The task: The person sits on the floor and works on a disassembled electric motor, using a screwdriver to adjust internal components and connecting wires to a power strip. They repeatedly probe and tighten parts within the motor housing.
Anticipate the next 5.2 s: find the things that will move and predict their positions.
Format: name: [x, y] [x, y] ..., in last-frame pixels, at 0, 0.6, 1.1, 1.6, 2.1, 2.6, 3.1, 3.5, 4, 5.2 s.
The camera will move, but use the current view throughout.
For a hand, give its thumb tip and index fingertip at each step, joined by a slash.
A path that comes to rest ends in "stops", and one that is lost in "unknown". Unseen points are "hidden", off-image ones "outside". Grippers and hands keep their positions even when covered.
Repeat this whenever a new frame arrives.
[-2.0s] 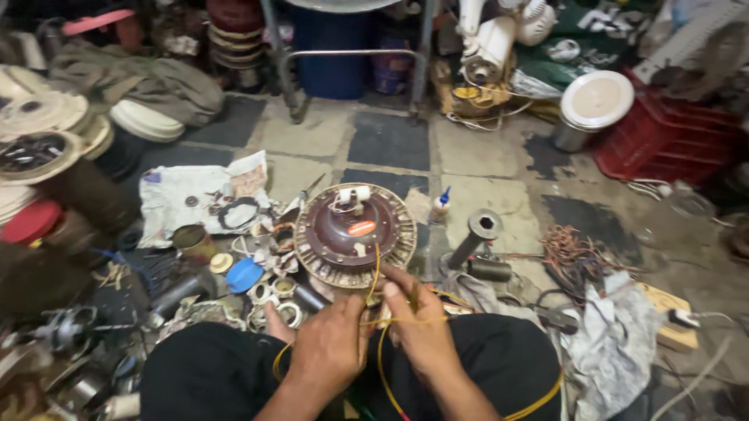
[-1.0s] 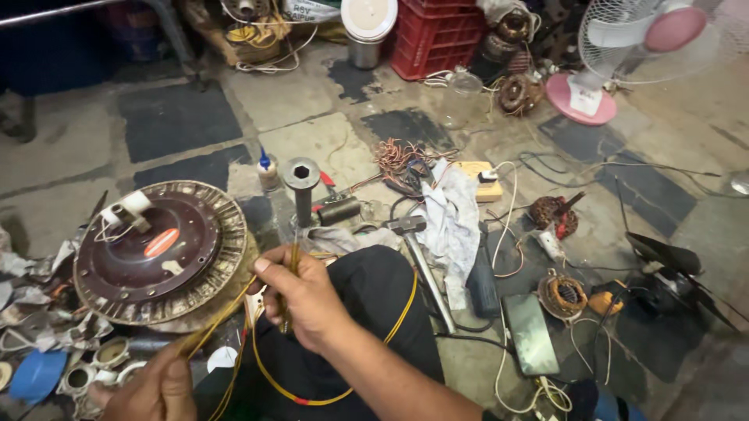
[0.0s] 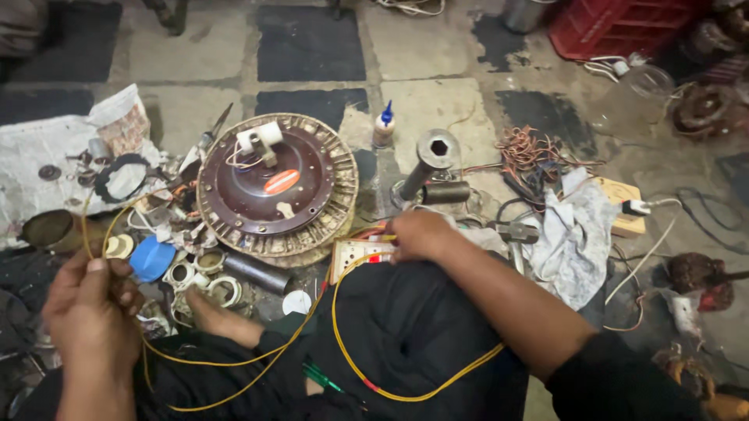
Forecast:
yellow test lead wires: [217, 365] [218, 371] [212, 366] [219, 358] [214, 357] [234, 352] [238, 369] [212, 258] [255, 357] [257, 348]
power strip with red light: [364, 257] [364, 257] [352, 245] [377, 246] [364, 245] [378, 243] stops
yellow power cord with red tape: [372, 386] [371, 401] [364, 415] [363, 343] [352, 396] [321, 321] stops
left hand: [97, 261]/[102, 251] [93, 261]/[98, 264] [99, 261]/[110, 259] [114, 261]/[124, 257] [102, 259]/[118, 253] [116, 257]/[130, 247] [151, 242]/[172, 235] [188, 280]/[196, 277] [139, 227]/[150, 227] [139, 200]/[157, 206]
right hand: [398, 262]/[393, 239] [379, 258]/[372, 242] [357, 272]/[346, 261] [405, 208]/[413, 208] [386, 236]/[374, 221] [407, 243]/[388, 201] [321, 271]/[311, 262] [211, 263]/[207, 274] [291, 265]/[283, 236] [326, 116]/[336, 107]

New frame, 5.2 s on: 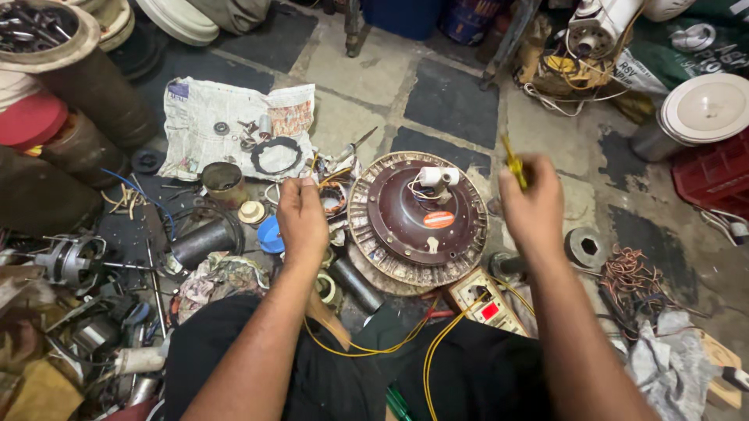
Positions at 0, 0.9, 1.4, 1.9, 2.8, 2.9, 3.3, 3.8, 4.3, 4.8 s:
maroon ceiling fan motor: [426, 213] [420, 209] [420, 209] [439, 207] [456, 212] [444, 211] [433, 212] [482, 226] [512, 294] [512, 304]
yellow test lead wires: [351, 353] [360, 352] [359, 351] [351, 201] [391, 345] [381, 344] [382, 353] [462, 209] [485, 246] [488, 257]
yellow screwdriver: [514, 164] [477, 203] [479, 218] [480, 212] [481, 201] [470, 194] [463, 199] [533, 231] [561, 266] [557, 274]
left hand: [308, 180]/[315, 190] [318, 180]/[319, 187] [315, 178]/[316, 181] [342, 197]/[338, 170] [348, 191]/[348, 178] [345, 192]/[343, 176] [373, 203]/[372, 199] [439, 222]/[437, 215] [460, 262]/[452, 252] [462, 274]/[456, 265]
right hand: [503, 172]/[509, 166] [457, 203]/[464, 213] [477, 228]/[487, 218] [453, 215]/[453, 207] [485, 203]/[473, 212] [472, 202]/[468, 212] [475, 193]/[465, 225] [557, 231]/[528, 266] [594, 265]/[559, 306] [588, 273]/[555, 312]

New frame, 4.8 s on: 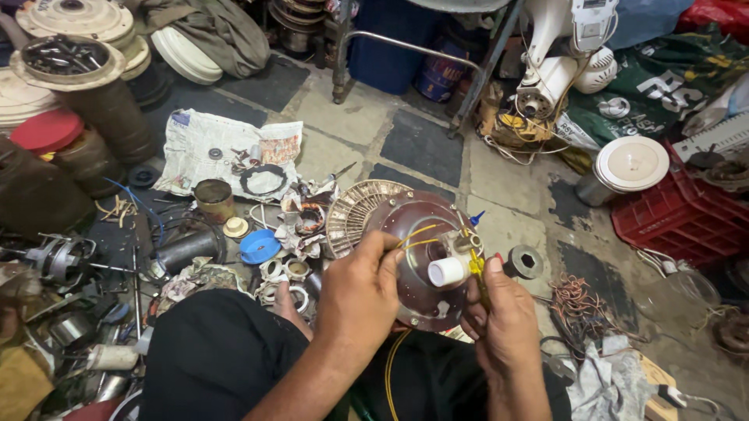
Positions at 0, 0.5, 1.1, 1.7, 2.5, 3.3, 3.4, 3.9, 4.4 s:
maroon ceiling fan motor: [424, 257] [424, 259] [423, 260] [425, 261] [423, 271] stops
yellow test lead wires: [417, 237] [415, 239] [409, 238] [420, 243] [418, 248] stops
left hand: [398, 250]/[393, 244] [396, 253]/[392, 246] [392, 248]/[388, 242] [398, 260]/[403, 241] [399, 263]/[403, 246] [406, 263]/[405, 255] stops
right hand: [498, 261]/[476, 294] [497, 263]/[475, 296] [492, 265]/[472, 295] [493, 264]/[474, 294] [487, 265]/[472, 301] stops

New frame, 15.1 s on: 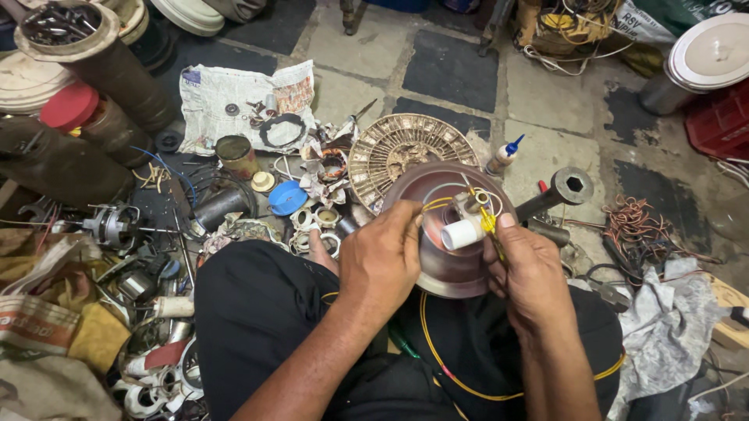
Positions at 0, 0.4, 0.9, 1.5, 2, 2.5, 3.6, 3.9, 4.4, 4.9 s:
yellow test lead wires: [435, 203] [436, 202] [436, 202] [434, 205] [437, 208] [438, 205] [423, 194] [429, 194] [431, 202] [437, 202]
left hand: [418, 218]/[418, 210] [418, 217]/[418, 209] [419, 219]/[419, 210] [417, 219]/[418, 209] [417, 217]/[421, 204] [421, 219]/[419, 209] [408, 205]/[409, 193] [416, 203]/[415, 197] [414, 213]/[414, 205] [420, 216]/[421, 205]
right hand: [507, 217]/[490, 254] [508, 216]/[490, 251] [507, 216]/[491, 252] [506, 217]/[489, 254] [497, 223]/[483, 258] [502, 223]/[487, 259] [498, 205]/[486, 244] [499, 203]/[487, 237] [498, 211]/[486, 246] [505, 216]/[491, 252]

